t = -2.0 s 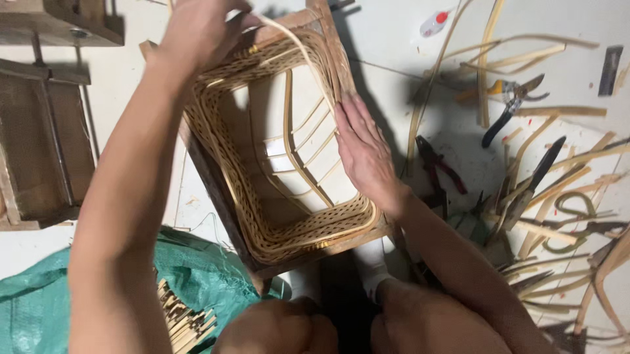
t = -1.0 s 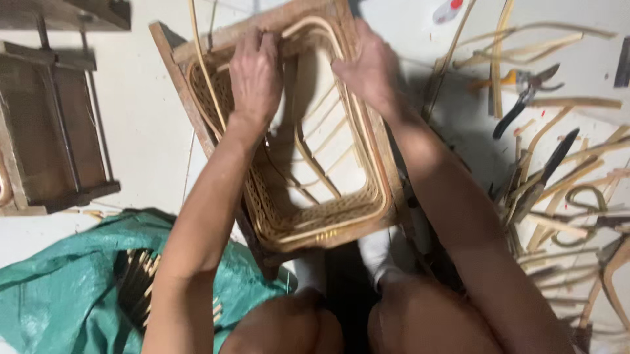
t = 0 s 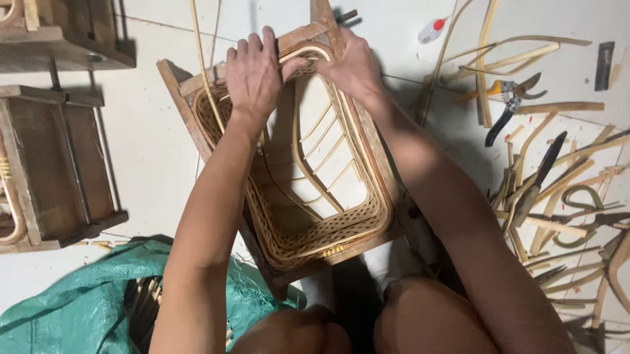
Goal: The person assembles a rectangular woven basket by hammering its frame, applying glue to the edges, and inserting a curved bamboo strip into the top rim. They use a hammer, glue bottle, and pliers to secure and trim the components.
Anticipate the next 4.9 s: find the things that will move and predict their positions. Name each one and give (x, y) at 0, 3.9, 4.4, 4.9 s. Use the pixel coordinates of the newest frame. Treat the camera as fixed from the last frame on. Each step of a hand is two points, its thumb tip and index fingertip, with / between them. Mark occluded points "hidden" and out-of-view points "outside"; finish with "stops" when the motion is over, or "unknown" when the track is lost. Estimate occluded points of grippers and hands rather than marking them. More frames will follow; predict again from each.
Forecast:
long curved bamboo rim strip: (319, 49) (227, 142) (243, 173) (303, 20)
left hand: (305, 58)/(260, 31) (213, 111)/(193, 103) (213, 112)/(185, 98) (211, 118)/(181, 103)

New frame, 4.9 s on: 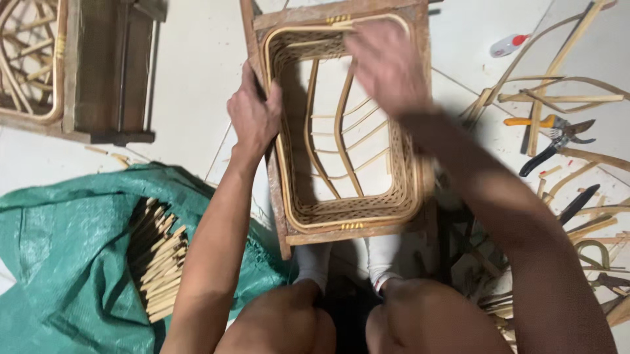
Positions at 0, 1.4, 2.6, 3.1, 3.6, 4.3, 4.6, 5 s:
long curved bamboo rim strip: (394, 18) (350, 13) (402, 14) (401, 18) (403, 10) (414, 12) (416, 18) (425, 28)
pruning shears with orange and black handles: (556, 132) (556, 132) (556, 132) (556, 132) (556, 132) (547, 148) (542, 159) outside
left hand: (273, 84)/(249, 62) (267, 44)/(261, 37) (324, 26)/(330, 9) (322, 28)/(330, 13) (318, 22)/(330, 13) (334, 23)/(341, 8) (334, 27)/(346, 10) (336, 16)/(349, 7)
right hand: (347, 71)/(345, 52) (365, 16)/(358, 9) (405, 33)/(412, 14) (401, 32)/(415, 8) (554, 150)/(550, 149) (518, 144)/(575, 151) (535, 166)/(549, 175) outside

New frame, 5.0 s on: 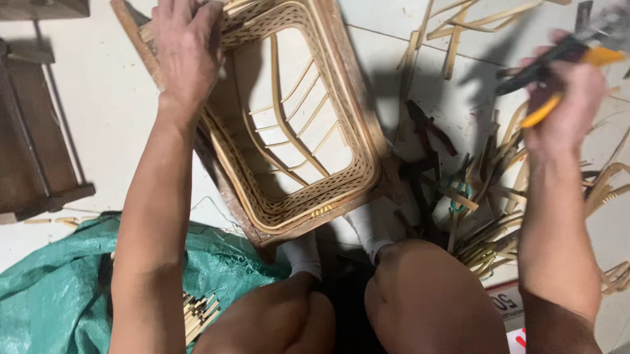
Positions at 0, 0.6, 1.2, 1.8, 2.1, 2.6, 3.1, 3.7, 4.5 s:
long curved bamboo rim strip: (307, 8) outside (299, 9) (302, 17) (303, 21) outside outside (289, 2) (292, 1)
pruning shears with orange and black handles: (571, 59) (277, 79) (257, 69) (256, 70) (255, 65) (480, 55) (461, 61) stops
left hand: (208, 23)/(216, 11) (210, 32)/(214, 15) (211, 37)/(219, 7) (214, 46)/(221, 12) (213, 44)/(219, 9) (236, 31)/(234, 12) (232, 28)/(215, 20) (236, 42)/(226, 31) (240, 48)/(235, 41)
right hand: (559, 68)/(549, 46) (271, 107)/(275, 104) (251, 92)/(258, 64) (254, 90)/(256, 78) (259, 86)/(263, 85) (469, 75)/(502, 64) (392, 39)/(390, 38) (241, 30)/(247, 34) (242, 30)/(249, 31)

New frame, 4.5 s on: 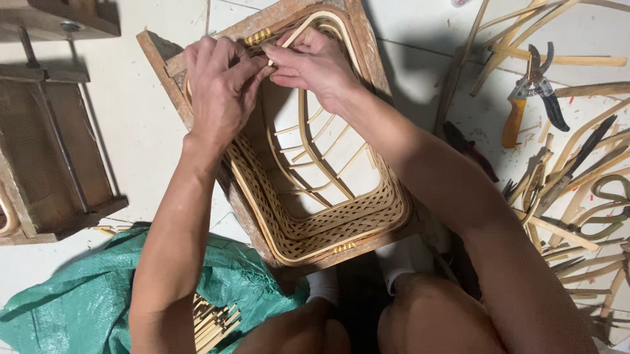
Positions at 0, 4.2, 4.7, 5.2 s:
long curved bamboo rim strip: (327, 14) (369, 100) (360, 86) (350, 72)
dark metal hammer: hidden (467, 201) (476, 269) (417, 282)
left hand: (268, 71)/(262, 63) (249, 73)/(248, 65) unknown
right hand: (270, 49)/(278, 47) (446, 215)/(463, 201) (479, 259)/(473, 240) (431, 264)/(423, 239)

